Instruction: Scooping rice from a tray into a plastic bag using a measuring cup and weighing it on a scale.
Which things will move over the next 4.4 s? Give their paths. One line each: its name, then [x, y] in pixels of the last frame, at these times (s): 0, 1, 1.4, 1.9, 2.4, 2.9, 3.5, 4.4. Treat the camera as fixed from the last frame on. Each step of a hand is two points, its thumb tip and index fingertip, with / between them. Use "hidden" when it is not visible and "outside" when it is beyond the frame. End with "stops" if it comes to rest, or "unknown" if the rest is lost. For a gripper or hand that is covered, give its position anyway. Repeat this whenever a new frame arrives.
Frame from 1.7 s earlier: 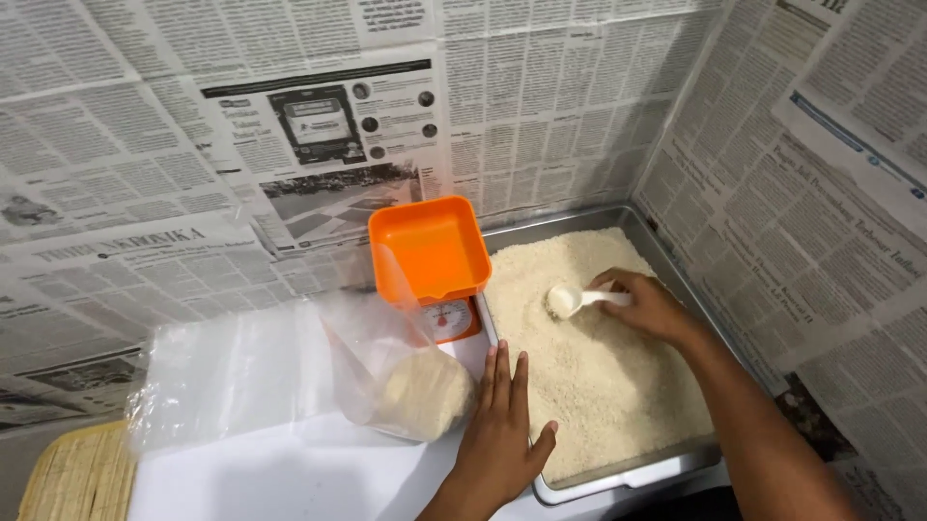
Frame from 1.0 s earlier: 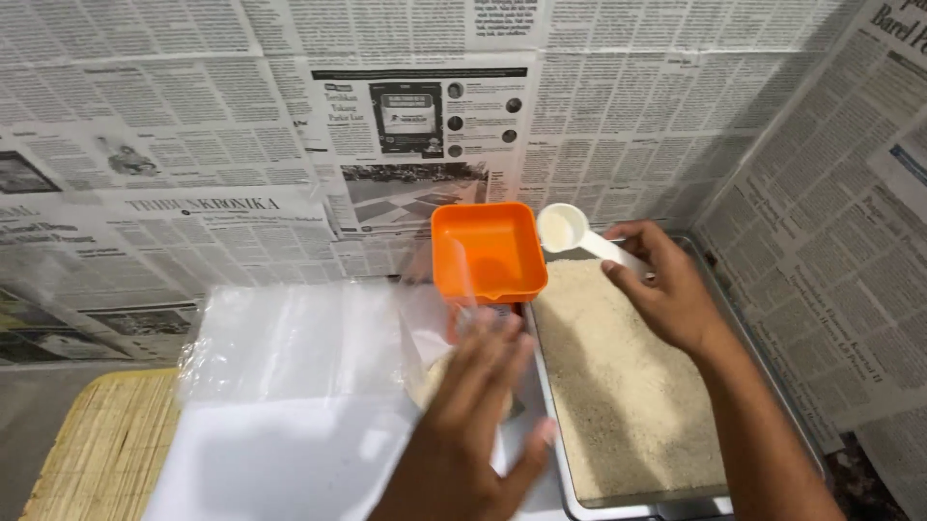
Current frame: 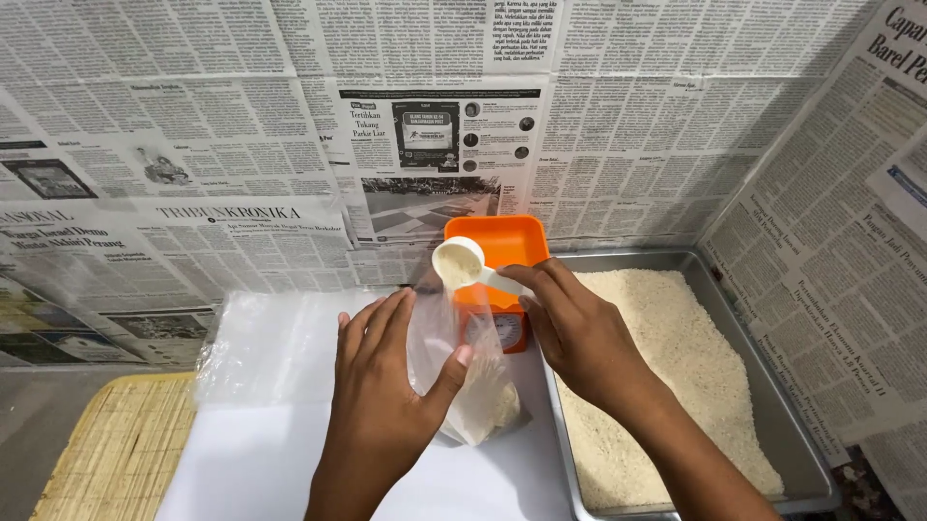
white plastic measuring scoop: [481, 274] [470, 280] [470, 290] [581, 259] [670, 325] [636, 338] [630, 292] [482, 290]
left hand: [465, 357]/[410, 305] [455, 350]/[409, 296] [460, 351]/[422, 280] [621, 501]/[630, 444] [601, 447]/[585, 379] [593, 442]/[578, 377] [555, 436]/[572, 422] [390, 318]/[400, 310]
right hand: [527, 310]/[510, 273] [528, 310]/[503, 283] [531, 316]/[499, 295] [623, 280]/[617, 257] [692, 332]/[682, 317] [660, 347]/[650, 335] [670, 325]/[650, 293] [535, 336]/[509, 293]

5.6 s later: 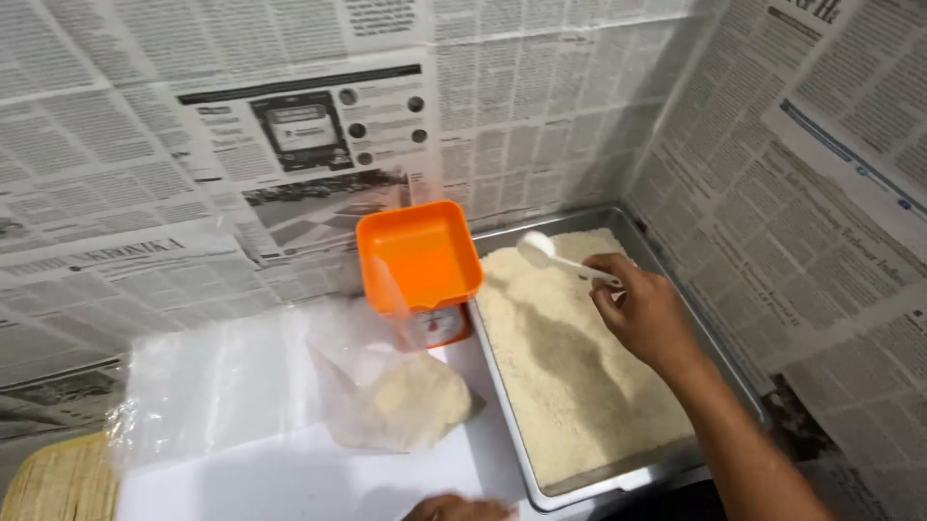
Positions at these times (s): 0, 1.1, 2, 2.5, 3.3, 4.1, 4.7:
white plastic measuring scoop: [558, 260] [581, 302] [508, 260] [420, 292] [403, 308] [586, 295] [585, 291]
left hand: outside/[510, 514] [537, 462]/[511, 388] [391, 396]/[398, 363] [342, 370]/[326, 321] [346, 368]/[327, 319] [532, 452]/[512, 389] [533, 449]/[516, 388]
right hand: [601, 291]/[592, 262] [617, 296]/[604, 292] [568, 270]/[542, 259] [483, 305]/[456, 283] [457, 336]/[437, 320] [598, 294]/[592, 287] [621, 280]/[607, 283]

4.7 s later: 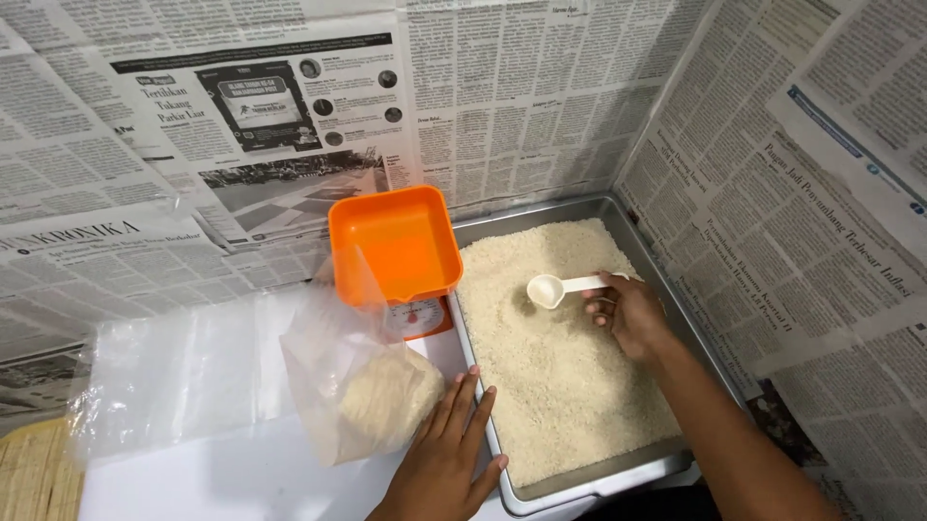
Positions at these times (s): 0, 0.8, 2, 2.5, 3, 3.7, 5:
white plastic measuring scoop: [566, 287] [428, 272] [473, 262] [589, 297] [557, 312] [530, 265] [363, 320]
left hand: [505, 458]/[489, 393] [307, 407]/[290, 343] [452, 476]/[453, 451] [505, 468]/[485, 400] [510, 465]/[491, 397] [505, 513]/[498, 478] [290, 376]/[267, 337]
right hand: [605, 276]/[590, 278] [496, 288]/[467, 269] [513, 294]/[508, 266] [600, 298]/[601, 287] [584, 296]/[571, 299] [580, 257]/[563, 256] [412, 359]/[395, 334]

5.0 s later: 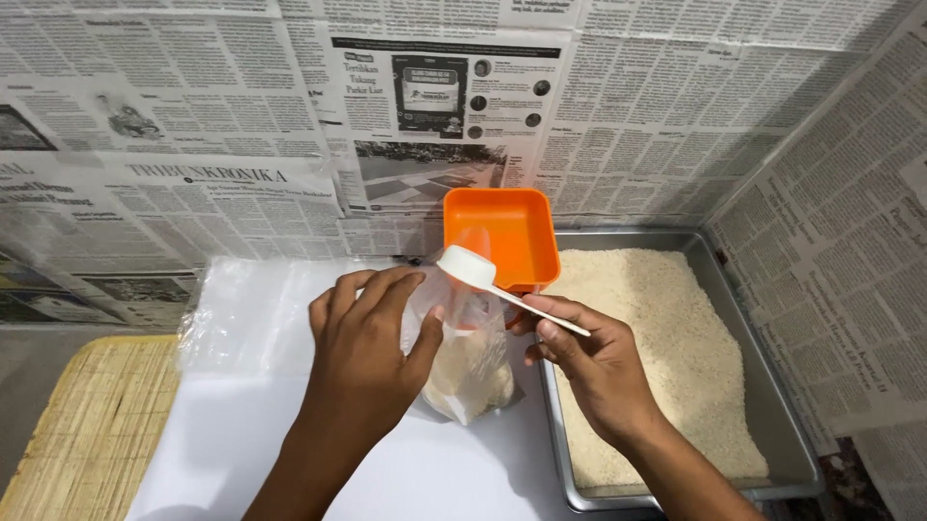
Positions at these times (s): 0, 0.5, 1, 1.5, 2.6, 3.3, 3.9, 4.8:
white plastic measuring scoop: [495, 288] [675, 270] [640, 320] [659, 294] [540, 282] [533, 296] [665, 296] [648, 299]
left hand: [440, 320]/[419, 284] [612, 479]/[619, 423] [572, 443]/[565, 388] [572, 446]/[567, 390] [471, 336]/[443, 278] [473, 339]/[445, 276] [585, 451]/[585, 391] [576, 441]/[576, 386]
right hand: [538, 330]/[519, 306] [719, 277]/[708, 268] [659, 316]/[650, 315] [702, 294]/[685, 290] [596, 319]/[570, 289] [586, 343]/[562, 310] [693, 303]/[688, 293] [697, 301]/[672, 293]

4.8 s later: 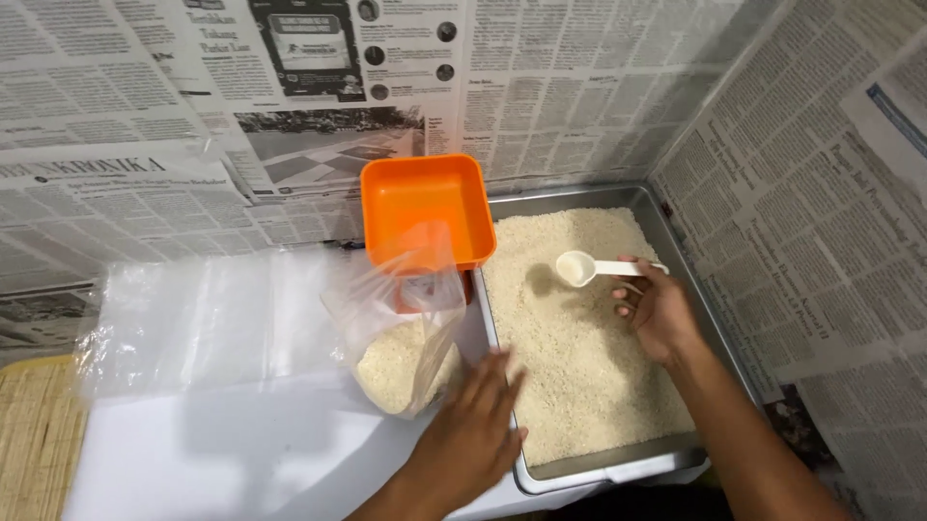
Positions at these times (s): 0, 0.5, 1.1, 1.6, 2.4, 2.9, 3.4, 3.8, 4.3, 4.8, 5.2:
white plastic measuring scoop: [597, 268] [549, 233] [466, 262] [454, 270] [604, 231] [585, 293] [589, 275] [584, 237] [486, 247] [458, 262] [431, 291]
left hand: [524, 432]/[521, 372] [417, 403]/[433, 397] [360, 346]/[350, 289] [362, 346]/[336, 283] [546, 500]/[554, 477] [528, 441]/[519, 373] [528, 440]/[517, 374] [537, 456]/[546, 408] [381, 350]/[370, 295] [364, 336]/[340, 273] [363, 331]/[339, 269]
right hand: [645, 265]/[620, 259] [613, 261]/[585, 230] [524, 305]/[508, 264] [514, 316]/[498, 277] [635, 247]/[642, 229] [604, 292]/[601, 288] [634, 273]/[618, 267] [640, 246]/[620, 230] [545, 285]/[533, 244] [517, 303]/[505, 266] [490, 336]/[472, 309]

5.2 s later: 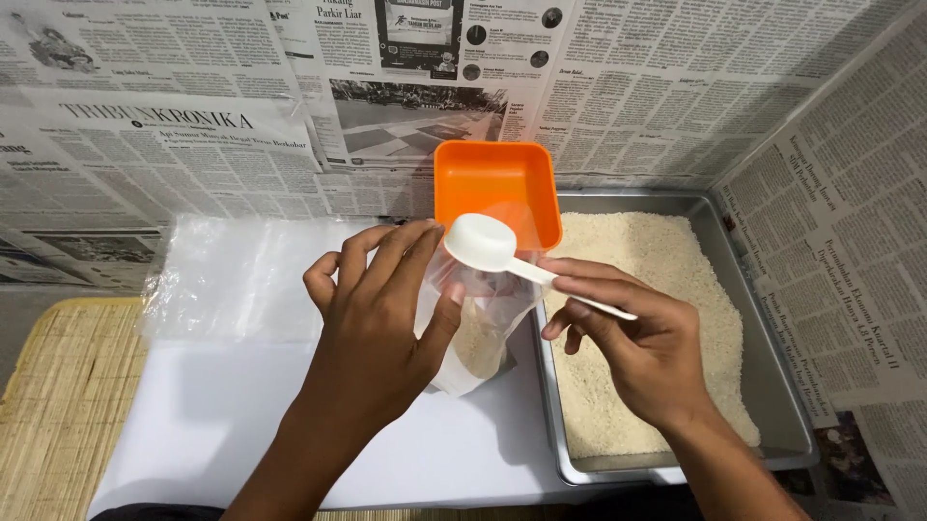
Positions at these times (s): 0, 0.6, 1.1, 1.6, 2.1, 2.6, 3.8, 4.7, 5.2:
white plastic measuring scoop: [517, 265] [649, 271] [637, 293] [660, 256] [617, 244] [544, 249] [638, 218] [637, 291] [675, 257]
left hand: [459, 293]/[437, 232] [577, 435]/[561, 429] [575, 420]/[568, 354] [614, 459]/[638, 415] [481, 315]/[474, 261] [466, 305]/[442, 239] [515, 368]/[505, 288] [575, 418]/[564, 347] [596, 436]/[596, 371]
right hand: [572, 316]/[558, 287] [670, 275]/[666, 262] [666, 291]/[655, 288] [715, 262]/[692, 252] [690, 275]/[662, 242] [604, 290]/[595, 252] [689, 255]/[686, 227] [674, 287]/[662, 284] [731, 262]/[708, 251]

